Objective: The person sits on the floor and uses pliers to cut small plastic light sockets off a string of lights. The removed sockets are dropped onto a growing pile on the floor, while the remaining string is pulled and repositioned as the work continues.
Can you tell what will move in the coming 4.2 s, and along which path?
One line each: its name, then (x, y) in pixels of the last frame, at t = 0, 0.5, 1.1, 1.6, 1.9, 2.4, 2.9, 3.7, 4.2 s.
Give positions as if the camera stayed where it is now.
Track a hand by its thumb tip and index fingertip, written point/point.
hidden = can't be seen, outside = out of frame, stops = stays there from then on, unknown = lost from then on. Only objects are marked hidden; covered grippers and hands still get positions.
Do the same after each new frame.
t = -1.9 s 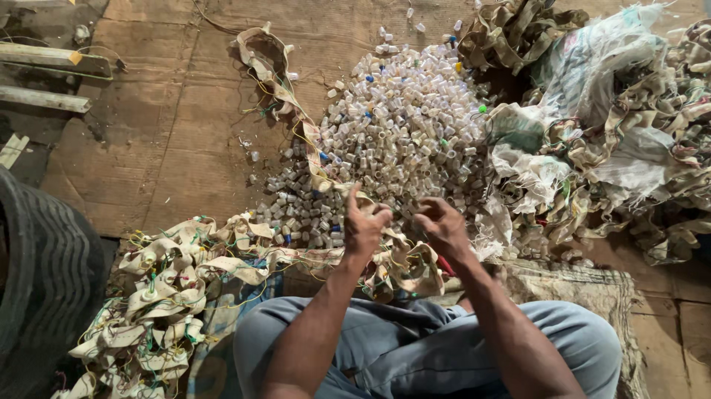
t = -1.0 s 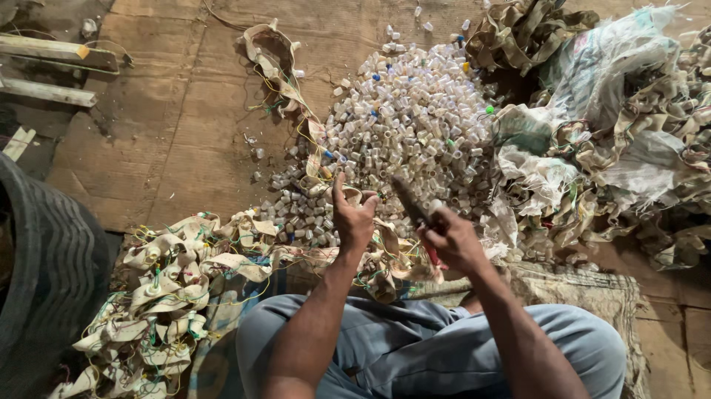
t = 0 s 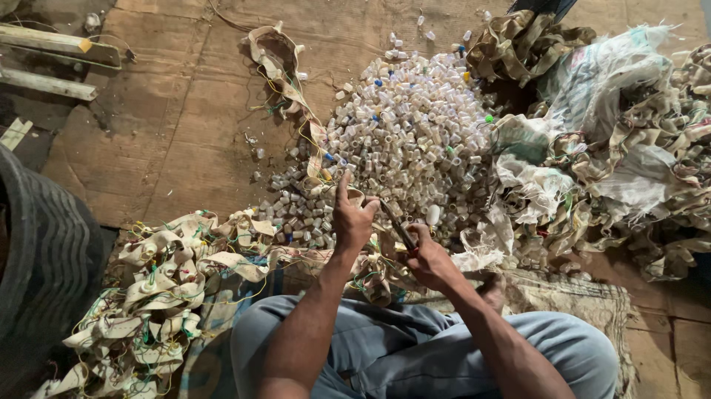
red-handled pliers: (404, 235) (420, 235) (438, 244) (433, 279) stops
beige fabric light string: (318, 166) (321, 165) (328, 172) (348, 168) (348, 166) (343, 173) (353, 179) (327, 168) (305, 165)
left hand: (378, 202)/(345, 172) (375, 205)/(348, 179) (386, 217)/(389, 197) (409, 241)/(414, 228) (406, 230)/(405, 211) (390, 207)/(391, 206) (363, 189)/(373, 181) (306, 182)/(316, 167) (308, 194)/(314, 196)
right hand: (408, 250)/(411, 237) (407, 238)/(414, 251) (431, 247)/(440, 250) (410, 212)/(398, 204) (413, 203)/(404, 196) (407, 219)/(405, 202) (403, 267)/(406, 232) (420, 244)/(416, 237) (311, 270)/(312, 264)

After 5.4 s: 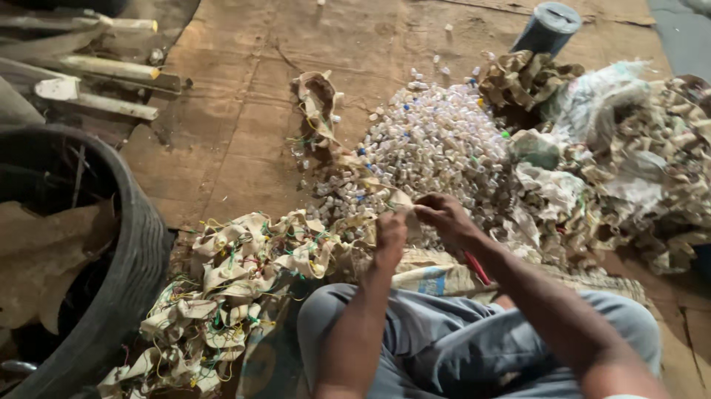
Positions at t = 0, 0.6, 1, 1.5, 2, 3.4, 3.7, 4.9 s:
beige fabric light string: (372, 185) (355, 174) (362, 173) (365, 170) (377, 161) (373, 163) (369, 165) (377, 160)
left hand: (403, 205)/(407, 214) (385, 197)/(387, 215) (383, 195)/(383, 199) (403, 213)/(397, 223) (403, 203)/(406, 202) (393, 195)/(398, 204) (388, 211)/(388, 199) (415, 204)/(414, 211)
right hand: (417, 206)/(413, 206) (400, 192)/(401, 186) (399, 189)/(397, 188) (407, 190)/(404, 186) (415, 192)/(410, 188) (414, 190)/(411, 204) (412, 197)/(409, 194) (413, 188)/(409, 193)

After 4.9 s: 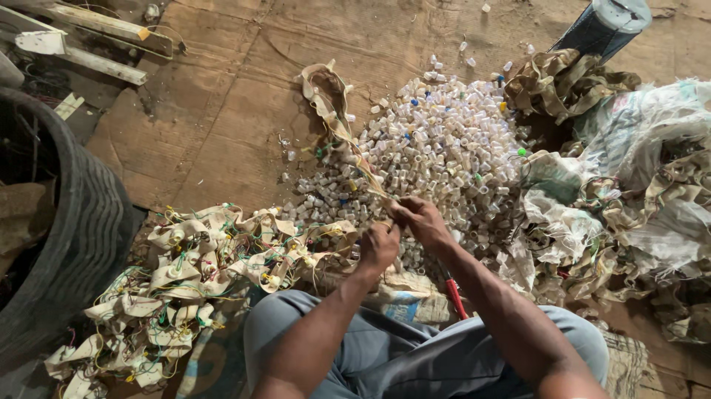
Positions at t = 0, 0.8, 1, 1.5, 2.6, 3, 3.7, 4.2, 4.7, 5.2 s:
beige fabric light string: (363, 166) (361, 170) (355, 173) (385, 147) (389, 116) (344, 137) (346, 138) (354, 148) stops
left hand: (399, 220)/(399, 226) (379, 203)/(388, 205) (375, 211)/(381, 210) (400, 250)/(407, 255) (390, 224)/(400, 218) (388, 209)/(397, 209) (390, 218)/(390, 224) (399, 228)/(397, 227) (401, 228)/(397, 222) (401, 221)/(404, 222)
right hand: (399, 204)/(395, 207) (389, 221)/(383, 220) (408, 203)/(407, 196) (374, 49)/(361, 85) outside (376, 110)/(377, 92) (417, 222)/(413, 216) (411, 223)/(410, 217) stops

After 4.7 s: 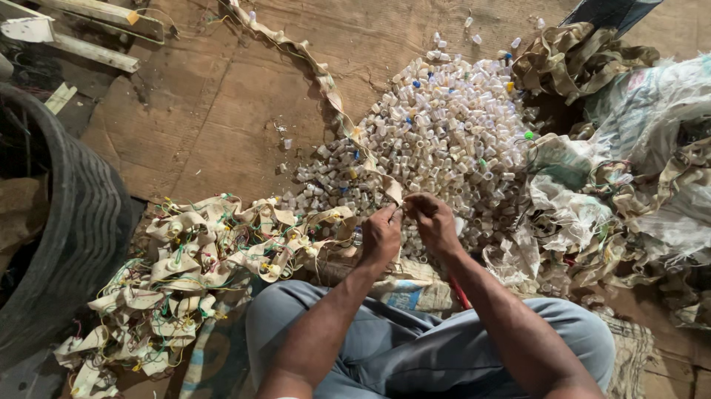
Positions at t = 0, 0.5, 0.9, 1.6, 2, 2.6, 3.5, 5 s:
beige fabric light string: (349, 131) (353, 133) (353, 134) (353, 132) (359, 147) (360, 160) (372, 169) (384, 183)
left hand: (399, 211)/(395, 204) (399, 203)/(402, 204) (400, 204)/(394, 199) (388, 207)/(395, 201) (385, 200)/(391, 199) (401, 208)/(399, 209) (399, 216)/(403, 216) (395, 202)/(395, 205)

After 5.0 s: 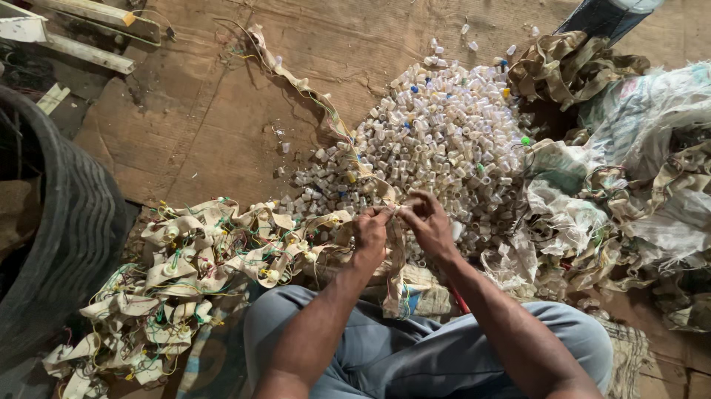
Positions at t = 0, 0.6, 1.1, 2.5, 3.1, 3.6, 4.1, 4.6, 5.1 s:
beige fabric light string: (380, 186) (390, 193) (382, 190) (392, 194) (384, 198) (395, 198) (394, 201) (394, 203) (411, 203)
left hand: (391, 205)/(391, 208) (386, 208)/(394, 213) (383, 202)/(384, 204) (403, 219)/(402, 217) (379, 191)/(389, 190) (403, 209)/(398, 214) (402, 211)/(397, 218) (400, 209)/(395, 217) (404, 228)/(408, 224)
right hand: (405, 212)/(406, 203) (407, 211)/(399, 215) (406, 211)/(406, 201) (414, 206)/(414, 195) (401, 216)/(397, 215) (411, 208)/(411, 202) (411, 206)/(410, 209) (420, 215)/(414, 207) (420, 201)/(412, 206)

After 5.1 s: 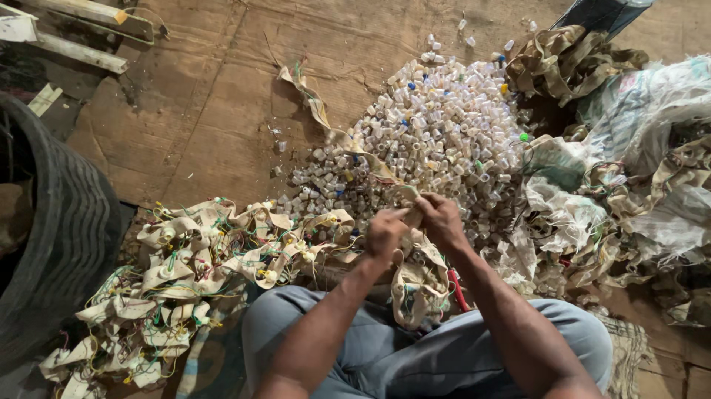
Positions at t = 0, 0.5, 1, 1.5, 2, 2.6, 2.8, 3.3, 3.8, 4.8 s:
beige fabric light string: (409, 202) (383, 198) (396, 200) (396, 200) (408, 216) (399, 197) (398, 196) (398, 196) (399, 195) (390, 192)
left hand: (402, 227)/(406, 223) (388, 202)/(387, 203) (395, 212)/(395, 212) (395, 212)/(393, 210) (391, 206)/(397, 207) (400, 208)/(396, 203) (398, 208)/(395, 203) (399, 206)/(394, 200) (401, 208)/(399, 205) (391, 205)/(396, 207)
right hand: (418, 199)/(410, 204) (406, 210)/(411, 203) (412, 207)/(410, 200) (421, 205)/(418, 196) (417, 201)/(408, 202) (412, 204)/(410, 209) (413, 211)/(412, 204) (411, 209)/(408, 202) (413, 200)/(411, 194) (401, 211)/(397, 205)

